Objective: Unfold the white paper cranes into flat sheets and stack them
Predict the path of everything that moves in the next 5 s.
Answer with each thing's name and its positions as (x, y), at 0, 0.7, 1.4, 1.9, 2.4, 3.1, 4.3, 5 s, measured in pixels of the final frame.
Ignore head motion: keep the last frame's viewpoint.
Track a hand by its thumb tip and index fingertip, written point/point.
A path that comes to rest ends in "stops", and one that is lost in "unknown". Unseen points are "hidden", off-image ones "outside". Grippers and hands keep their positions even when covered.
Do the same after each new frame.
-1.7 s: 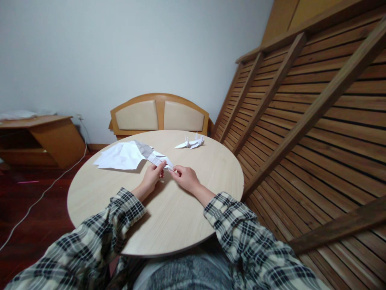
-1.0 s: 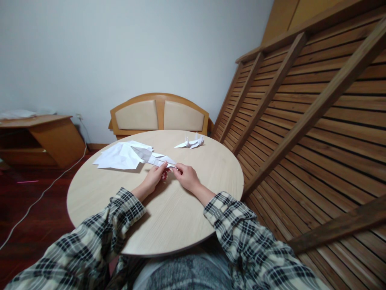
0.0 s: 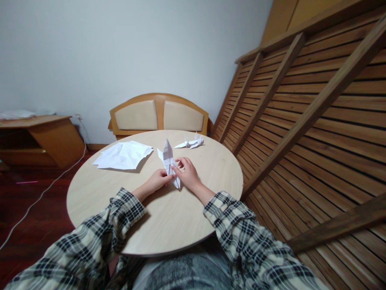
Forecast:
left hand: (176, 176)/(170, 182) (171, 165)/(168, 174) (164, 161)/(165, 164) (164, 160)/(163, 167) (170, 164)/(169, 169) (171, 165)/(166, 173) (169, 166)/(171, 166) (171, 168)/(172, 165)
right hand: (173, 166)/(175, 163) (179, 163)/(179, 164) (173, 166)/(178, 171) (172, 166)/(173, 167) (172, 166)/(171, 162) (176, 165)/(176, 161) (175, 164)/(178, 164) (175, 164)/(178, 164)

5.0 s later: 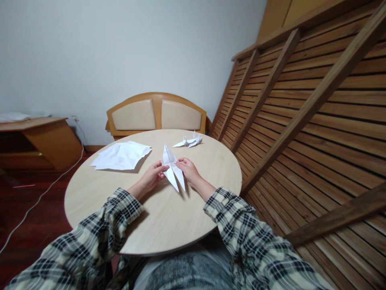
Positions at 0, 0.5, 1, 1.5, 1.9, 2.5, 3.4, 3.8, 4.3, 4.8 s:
left hand: (170, 167)/(171, 164) (168, 166)/(167, 161) (162, 165)/(165, 159) (168, 166)/(164, 153) (168, 165)/(167, 156) (165, 162)/(162, 162) (160, 164)/(164, 164) (163, 165)/(164, 162) (163, 166)/(164, 160) (164, 167)/(166, 164)
right hand: (174, 163)/(177, 163) (175, 164)/(178, 157) (177, 167)/(174, 165) (177, 165)/(173, 158) (175, 166)/(173, 156) (174, 167)/(173, 162) (171, 166)/(175, 161) (177, 166)/(171, 164) (171, 167)/(165, 164) (172, 164)/(170, 162)

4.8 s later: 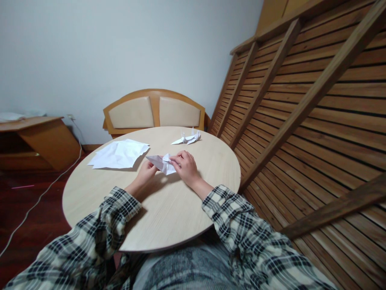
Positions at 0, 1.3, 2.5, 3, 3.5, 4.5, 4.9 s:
white paper crane: (165, 164) (168, 173) (167, 169) (167, 159) stops
left hand: (163, 164)/(164, 162) (167, 165)/(164, 169) (165, 161)/(160, 162) (160, 156)/(162, 161) (164, 159)/(160, 167) (162, 159)/(163, 162) (169, 165)/(167, 159)
right hand: (171, 161)/(169, 160) (171, 162)/(172, 167) (169, 163)/(172, 172) (175, 157)/(178, 165) (175, 156)/(176, 162) (169, 166)/(169, 159) (167, 168)/(167, 160)

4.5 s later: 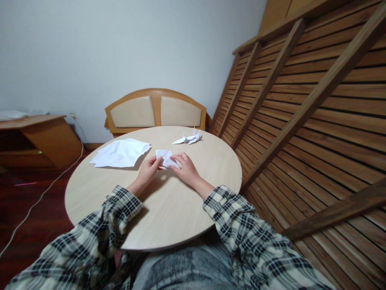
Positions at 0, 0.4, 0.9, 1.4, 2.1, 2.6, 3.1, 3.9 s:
left hand: (163, 158)/(164, 162) (170, 165)/(168, 158) (166, 161)/(165, 162) (167, 161)/(165, 163) (163, 159)/(164, 159) (159, 158)/(160, 158) (157, 158)/(158, 161) (163, 156)/(167, 157)
right hand: (170, 165)/(170, 158) (168, 168)/(168, 159) (168, 165)/(167, 161) (174, 158)/(173, 161) (170, 161)/(169, 157) (167, 169)/(166, 157) (171, 162)/(170, 162) (172, 164)/(172, 158)

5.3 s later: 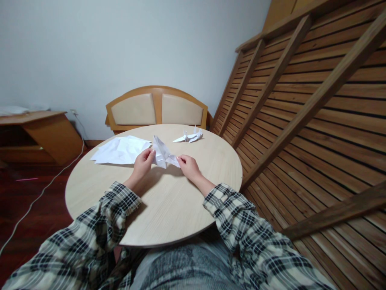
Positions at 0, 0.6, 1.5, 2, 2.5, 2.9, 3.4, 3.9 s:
white paper crane: (164, 155) (172, 156) (173, 153) (170, 155) (166, 158) (164, 158) (163, 155) (163, 152)
left hand: (156, 152)/(156, 156) (156, 161)/(160, 150) (157, 157)/(161, 154) (161, 163)/(161, 157) (155, 161)/(151, 145) (154, 156)/(152, 147) (147, 153)/(147, 151) (145, 149)/(148, 152)
right hand: (177, 159)/(177, 164) (185, 153)/(184, 159) unknown

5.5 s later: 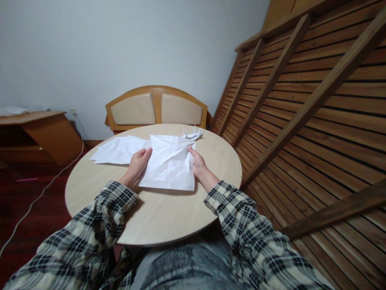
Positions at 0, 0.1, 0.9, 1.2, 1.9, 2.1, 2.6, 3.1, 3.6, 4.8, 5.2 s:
white paper crane: (169, 163) (169, 163) (123, 138) (132, 153) stops
white paper crane: (187, 135) (187, 135) (187, 135) (187, 135) (187, 135) (187, 135) (187, 135) (178, 134) (167, 135) (168, 142) (169, 144)
left hand: (153, 149)/(151, 156) (153, 149)/(151, 156) (106, 139)/(113, 148) (101, 144)/(93, 149) (161, 164)/(166, 164) (167, 169)/(173, 170) (168, 169)/(174, 170) (169, 169)/(175, 170) (165, 156)/(165, 155) (170, 155)/(162, 141) (169, 152)/(165, 149)
right hand: (187, 146)/(180, 149) (188, 146)/(180, 149) (192, 148)/(186, 150) (193, 148)/(186, 151) (188, 156)/(185, 150) (187, 151)/(185, 143) (184, 142)/(184, 136) (184, 140)/(183, 137) (180, 147)/(178, 142) (172, 155)/(171, 156) (171, 153)/(171, 157)

